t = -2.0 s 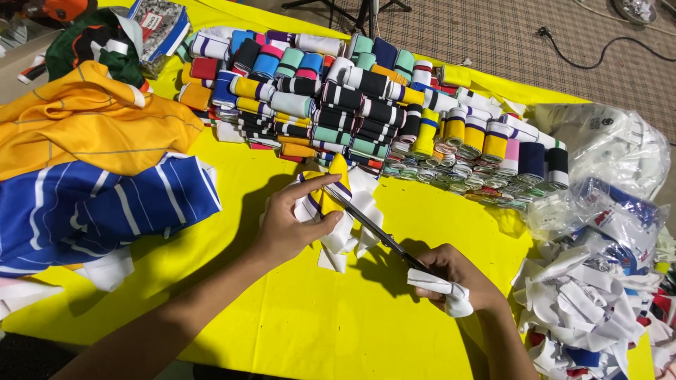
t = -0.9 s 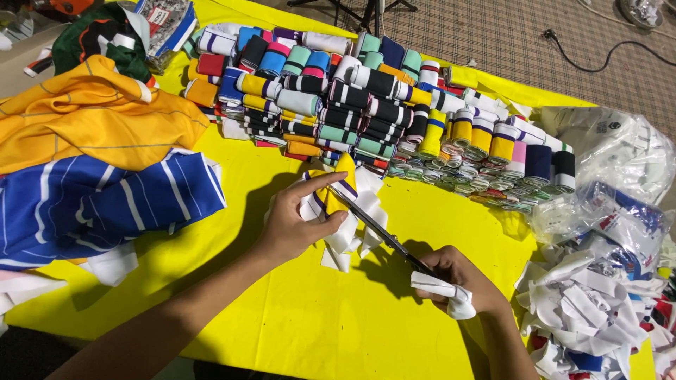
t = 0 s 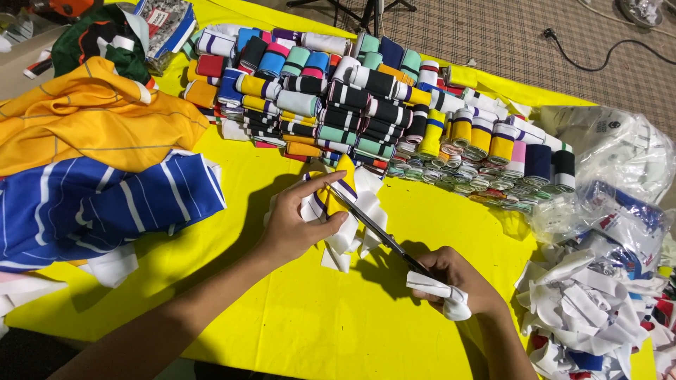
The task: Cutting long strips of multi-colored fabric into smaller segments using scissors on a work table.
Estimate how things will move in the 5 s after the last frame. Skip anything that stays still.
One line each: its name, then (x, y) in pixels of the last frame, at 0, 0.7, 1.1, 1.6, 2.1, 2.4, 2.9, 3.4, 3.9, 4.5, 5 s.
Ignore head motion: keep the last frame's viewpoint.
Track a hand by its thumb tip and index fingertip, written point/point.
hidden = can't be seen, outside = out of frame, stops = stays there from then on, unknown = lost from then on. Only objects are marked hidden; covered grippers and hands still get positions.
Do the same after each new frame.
large scissors with cloth-wrapped handle: (400, 251) (400, 251) (399, 252) (398, 245) (380, 251) (375, 252) (371, 254) stops
yellow fabric strip with purple and white stripes: (335, 193) (334, 193) (333, 194) (320, 185) stops
left hand: (345, 215)/(345, 176) (345, 215)/(343, 171) (347, 217)/(344, 171) (330, 193)/(307, 144) (330, 197)/(319, 158) (328, 198)/(318, 156) (330, 199)/(318, 155) (329, 198)/(317, 154) (327, 200)/(317, 154) (330, 203)/(317, 154) (333, 204)/(318, 155)
right hand: (410, 295)/(424, 296) (411, 294)/(424, 293) (406, 294)/(422, 295) (404, 286)/(416, 288) (405, 294)/(404, 299) (377, 297)/(396, 300) (372, 291)/(394, 302) (378, 289)/(391, 300) (377, 289)/(388, 301) (374, 292)/(386, 303) (371, 292)/(388, 304)

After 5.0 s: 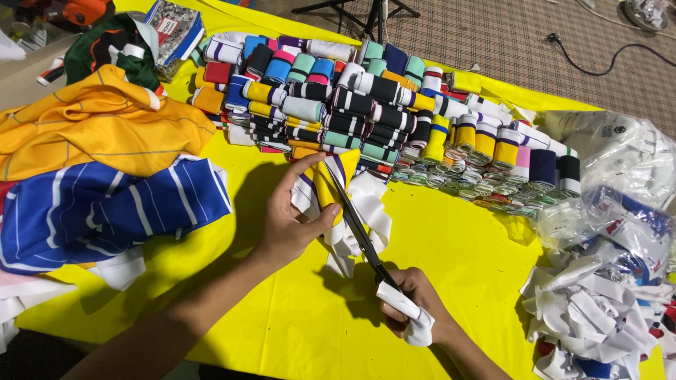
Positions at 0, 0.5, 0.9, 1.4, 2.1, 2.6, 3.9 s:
left hand: (337, 209)/(323, 160) (338, 210)/(321, 160) (339, 211)/(320, 159) (342, 218)/(321, 159) (345, 220)/(322, 155) (345, 221)/(322, 154) (343, 227)/(319, 154)

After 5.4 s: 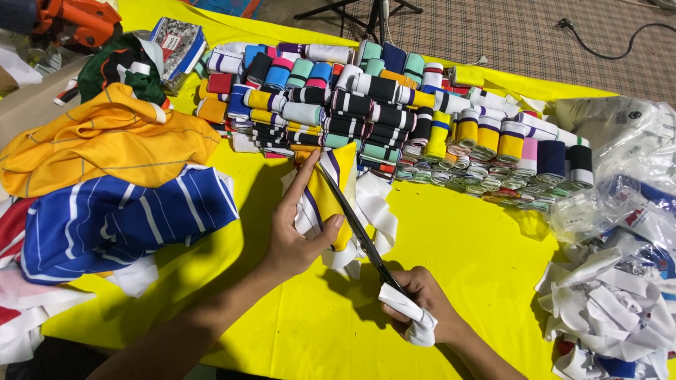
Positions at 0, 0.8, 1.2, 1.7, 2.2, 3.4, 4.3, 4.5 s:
yellow fabric strip with purple and white stripes: (327, 196) (328, 199) (328, 198) (328, 199) (319, 182) (322, 191) stops
left hand: (340, 217)/(317, 156) (346, 226)/(318, 158) (344, 226)/(317, 157) (344, 226)/(318, 157) (323, 188)/(318, 158) (336, 205)/(318, 160) (341, 209)/(317, 161) (341, 209)/(318, 160)
right hand: (382, 318)/(401, 313) (381, 313)/(402, 312) (380, 308)/(402, 311) (384, 316)/(404, 309) (391, 318)/(409, 308) (390, 309)/(396, 308) (375, 302)/(399, 310) (374, 307)/(402, 310)

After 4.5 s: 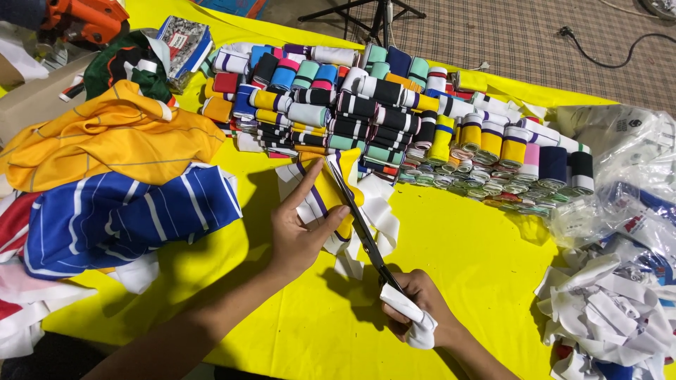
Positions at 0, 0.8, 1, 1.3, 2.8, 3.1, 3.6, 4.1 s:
left hand: (346, 210)/(323, 161) (349, 217)/(322, 160) (350, 218)/(322, 161) (351, 218)/(324, 162) (317, 187)/(297, 141) (329, 194)/(316, 153) (339, 208)/(326, 157) (339, 209)/(326, 157)

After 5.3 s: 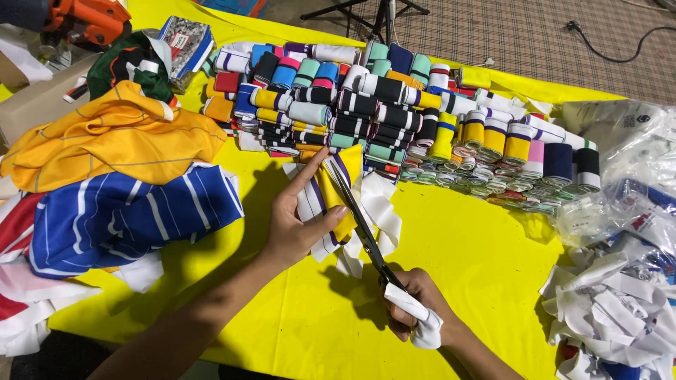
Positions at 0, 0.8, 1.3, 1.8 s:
right hand: (391, 309)/(397, 309) (377, 304)/(395, 309) stops

